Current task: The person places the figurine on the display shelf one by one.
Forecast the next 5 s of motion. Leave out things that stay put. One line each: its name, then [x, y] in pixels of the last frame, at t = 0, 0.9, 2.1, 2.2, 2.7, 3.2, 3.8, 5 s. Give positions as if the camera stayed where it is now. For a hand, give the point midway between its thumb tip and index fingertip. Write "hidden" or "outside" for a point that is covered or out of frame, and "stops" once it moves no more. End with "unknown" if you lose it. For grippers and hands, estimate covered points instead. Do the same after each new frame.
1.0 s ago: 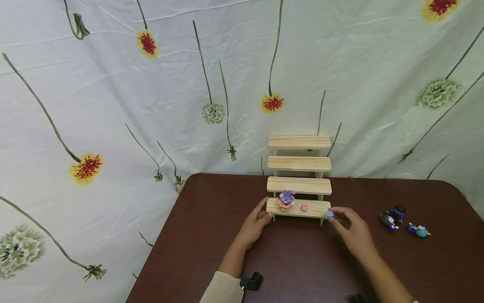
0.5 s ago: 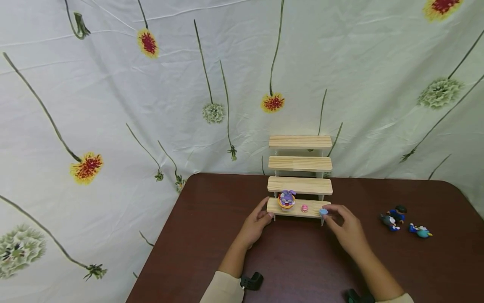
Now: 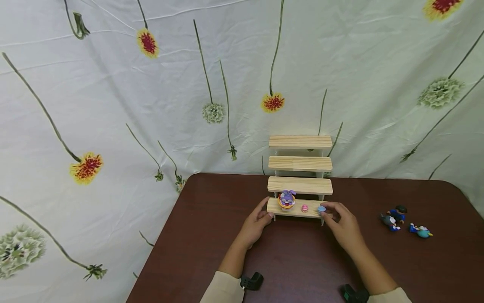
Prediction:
right hand: [311, 208] [310, 208] [319, 205] [322, 205] [333, 203] [346, 203] [365, 204] [379, 213]

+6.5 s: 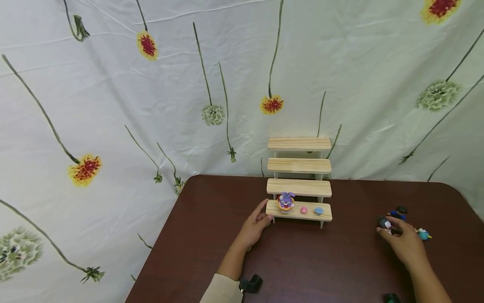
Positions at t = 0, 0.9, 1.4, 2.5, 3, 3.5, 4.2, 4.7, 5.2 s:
gray and white cartoon figurine: [385, 225] [385, 225] [383, 223] [369, 219] [364, 215] [356, 210] [345, 202] [337, 195] [329, 192]
right hand: [372, 219] [373, 221] [368, 220] [354, 216] [353, 210] [345, 206] [332, 197] [325, 190] [317, 187]

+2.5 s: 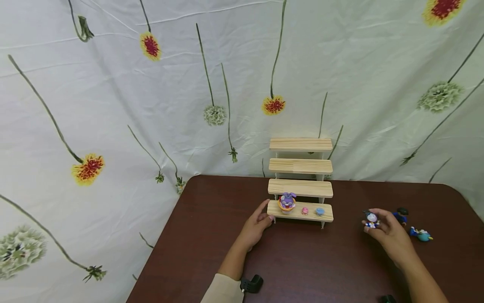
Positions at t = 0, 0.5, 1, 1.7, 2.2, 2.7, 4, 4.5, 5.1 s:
gray and white cartoon figurine: [371, 220] [366, 216] [358, 211] [346, 203] [339, 196] [330, 192] [304, 186] [300, 184] [300, 185]
right hand: [355, 216] [354, 211] [346, 206] [334, 198] [327, 191] [318, 188] [292, 184] [289, 182] [288, 185]

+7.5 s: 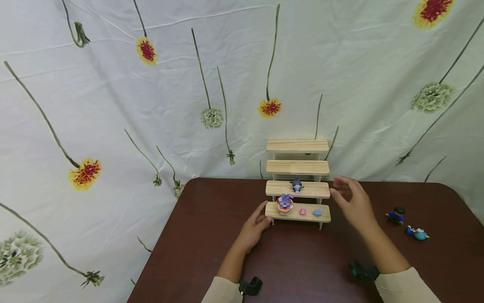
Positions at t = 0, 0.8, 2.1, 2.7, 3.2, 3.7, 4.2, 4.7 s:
right hand: [322, 182] [348, 190] [389, 203] [389, 209] [390, 209] [387, 205] stops

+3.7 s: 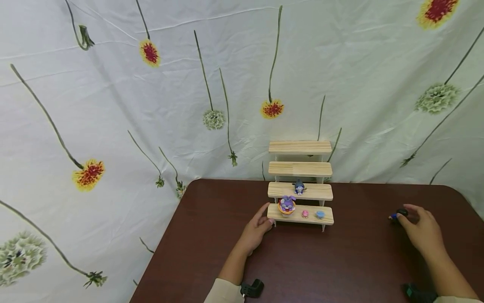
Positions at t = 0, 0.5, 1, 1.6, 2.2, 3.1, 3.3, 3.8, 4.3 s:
toy person with blue shirt: [399, 216] [399, 217] [398, 217] [395, 211] [386, 202] [377, 191] [374, 188] [367, 181] [358, 175]
right hand: [392, 208] [392, 208] [391, 208] [386, 204] [377, 196] [367, 184] [365, 182] [357, 174] [348, 168]

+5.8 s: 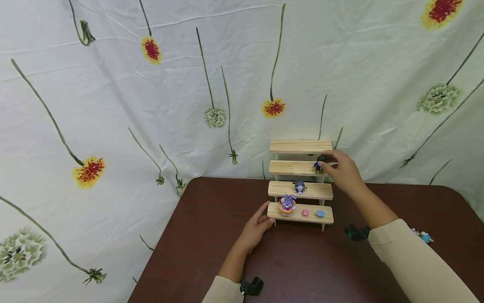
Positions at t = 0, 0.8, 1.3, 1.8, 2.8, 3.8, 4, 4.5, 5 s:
right hand: [310, 157] [301, 157] [300, 158] [301, 158] [311, 156] [331, 168] [336, 172] [346, 182] [361, 194]

